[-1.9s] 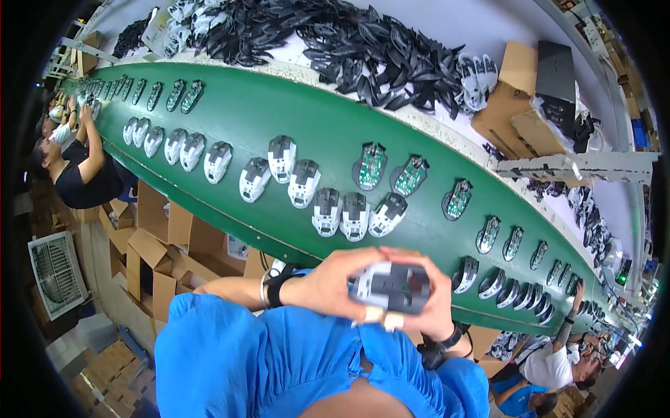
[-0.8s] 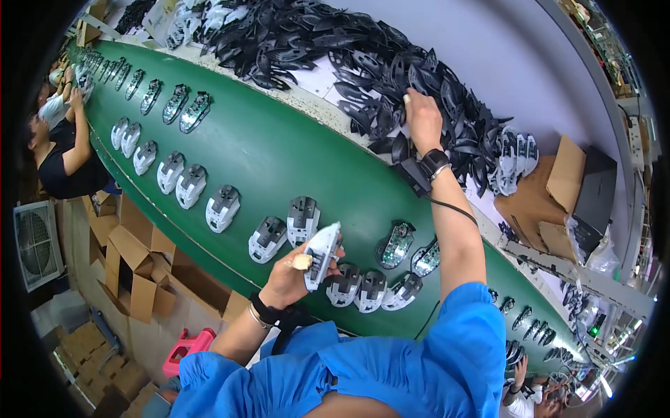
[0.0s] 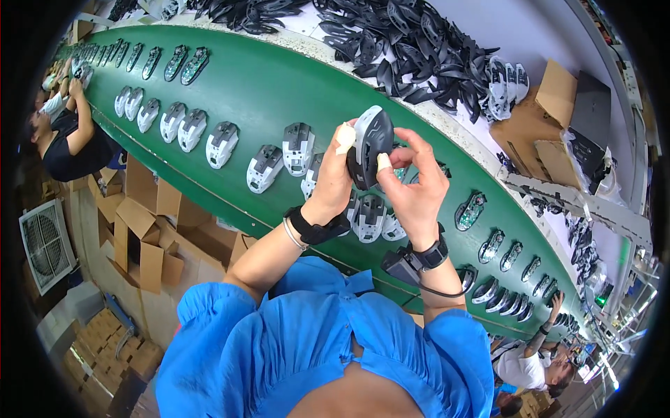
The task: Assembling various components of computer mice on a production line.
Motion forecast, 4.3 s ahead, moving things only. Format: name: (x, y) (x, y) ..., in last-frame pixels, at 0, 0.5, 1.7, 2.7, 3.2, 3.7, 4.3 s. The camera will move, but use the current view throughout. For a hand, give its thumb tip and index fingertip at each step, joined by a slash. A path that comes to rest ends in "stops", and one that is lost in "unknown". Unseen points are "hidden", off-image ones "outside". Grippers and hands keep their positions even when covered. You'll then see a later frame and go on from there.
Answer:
grey mouse top shell: (365, 141) (370, 147) (389, 276) (445, 274) stops
grey mouse top shell: (395, 225) (395, 225) (395, 225) (403, 214) (326, 161) (328, 156) (333, 176)
grey mouse top shell: (368, 218) (368, 218) (368, 218) (367, 214) (293, 159) (294, 164) (295, 172)
grey mouse top shell: (342, 210) (342, 210) (342, 210) (342, 210) (266, 157) (268, 163) (268, 163)
grey mouse top shell: (313, 178) (313, 178) (313, 178) (321, 182) (243, 142) stops
grey mouse top shell: (298, 148) (298, 148) (298, 148) (295, 159) (221, 126) (222, 133) (222, 133)
grey mouse top shell: (264, 168) (264, 168) (264, 168) (259, 176) (193, 145) stops
grey mouse top shell: (221, 144) (221, 144) (221, 144) (221, 144) (203, 105) stops
grey mouse top shell: (192, 130) (192, 130) (192, 130) (192, 130) (180, 117) stops
black curved side panel: (379, 146) (381, 155) (385, 284) hidden hidden hidden hidden
black curved side panel: hidden hidden hidden hidden hidden (378, 73) (421, 142)
left hand: (344, 127)/(368, 119) (355, 137)/(370, 122) (373, 298)/(379, 272) (322, 202)/(322, 169) (243, 162)/(239, 129) (328, 177)/(302, 135) (333, 185)/(326, 149)
right hand: (385, 161)/(398, 131) (391, 167)/(411, 143) (385, 289)/(393, 265) (342, 232)/(360, 205) (268, 191)/(278, 154) (388, 73)/(393, 71) (430, 146)/(426, 141)

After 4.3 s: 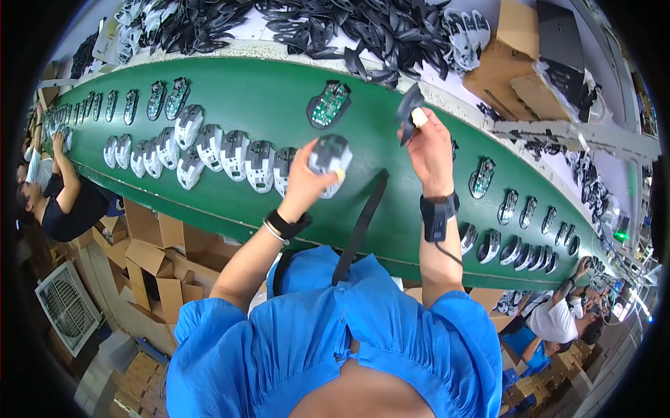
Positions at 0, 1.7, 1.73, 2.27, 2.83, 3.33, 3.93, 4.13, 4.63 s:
grey mouse top shell: (330, 164) (361, 281) (362, 277) (367, 394) (289, 214) (264, 184) (277, 116) (285, 124) (269, 133)
black curved side panel: (408, 112) (388, 269) (388, 265) (372, 368) hidden hidden hidden hidden hidden
black curved side panel: hidden hidden hidden hidden hidden hidden (344, 108) (325, 121) (318, 140)
left hand: (332, 172)/(318, 140) (364, 288)/(357, 238) (363, 285)/(355, 237) (352, 364)/(373, 336) (281, 173)/(318, 169) (268, 175)/(298, 166) (272, 106)/(294, 86) (278, 110)/(302, 88) (316, 142)/(302, 99)
right hand: (417, 113)/(413, 109) (383, 281)/(389, 274) (384, 279)/(389, 270) (373, 378)/(366, 338) (308, 238)/(285, 192) (370, 29)/(372, 28) (347, 125)/(349, 97) (329, 144)/(337, 119) (322, 163)/(338, 128)

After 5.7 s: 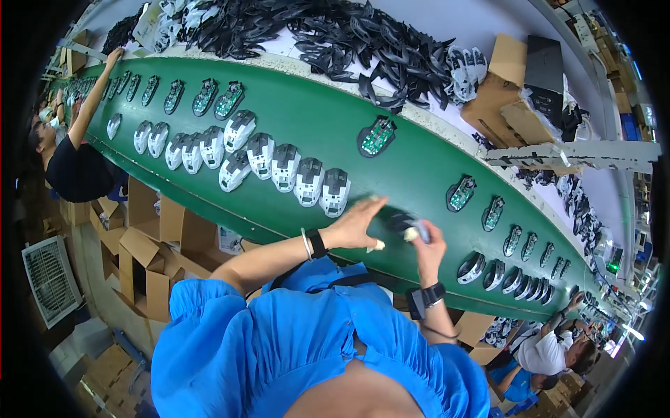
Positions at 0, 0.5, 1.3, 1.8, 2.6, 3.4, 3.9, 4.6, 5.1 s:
grey mouse top shell: (409, 227) (421, 235) (452, 257) stops
grey mouse top shell: (334, 192) (331, 198) (330, 182) (366, 214) (352, 170) (355, 212) (314, 222) (252, 151) (275, 134)
black curved side panel: hidden hidden (409, 132) (409, 178) (368, 179) (368, 229) (324, 246) hidden hidden
left hand: (376, 243)/(380, 198) (338, 217)/(341, 184) (337, 177)/(333, 154) (373, 224)/(387, 182) (347, 145)/(355, 126) (343, 250)/(357, 192) (309, 259)/(322, 194) (243, 141)/(279, 132) (261, 103)/(297, 111)
right hand: (412, 237)/(423, 227) (401, 136)/(406, 122) (412, 139)/(409, 133) (414, 189)/(417, 180) (376, 182)/(382, 173) (382, 228)/(386, 173) (325, 254)/(328, 180) (303, 57)/(304, 53) (314, 120)/(291, 106)

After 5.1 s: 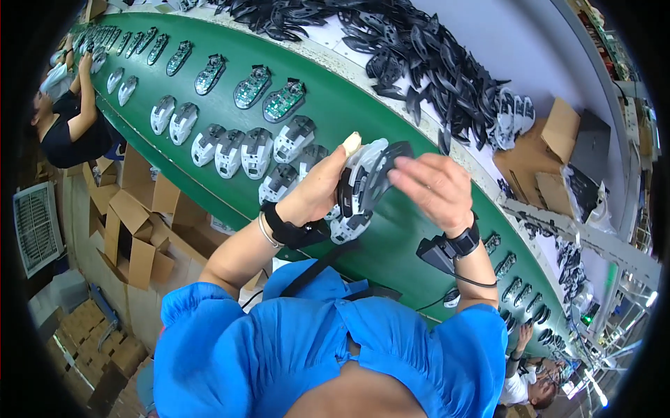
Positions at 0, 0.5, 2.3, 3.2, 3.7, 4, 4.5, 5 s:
grey mouse top shell: (358, 178) (375, 199) (392, 235) (452, 284) stops
grey mouse top shell: (351, 225) (351, 225) (351, 225) (348, 219) (343, 235) (346, 207) (376, 200) (393, 196)
black curved side panel: (385, 172) (385, 211) (396, 254) hidden hidden hidden hidden hidden
black curved side panel: hidden hidden hidden hidden (405, 211) (405, 223) (402, 227) (415, 216)
left hand: (345, 134)/(376, 150) (386, 200)/(393, 179) (376, 276)/(392, 227) (353, 239)/(350, 201) (344, 252)/(349, 221) (359, 222)/(355, 194) (385, 193)/(386, 183) (385, 200)/(385, 178)
right hand: (410, 183)/(398, 167) (413, 227)/(399, 211) (404, 267)/(405, 222) (441, 182)/(453, 166) (410, 204)/(413, 203) (402, 215)/(413, 215) (400, 231)/(418, 194) (408, 218)/(406, 208)

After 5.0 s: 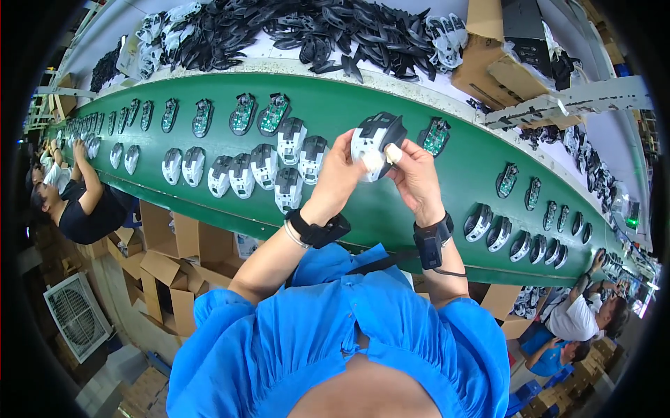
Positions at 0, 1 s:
grey mouse top shell: (375, 144) (364, 185)
black curved side panel: (393, 144) (372, 207)
left hand: (362, 142)/(359, 130) (358, 217)/(367, 148)
right hand: (386, 148)/(383, 142) (358, 215)/(367, 156)

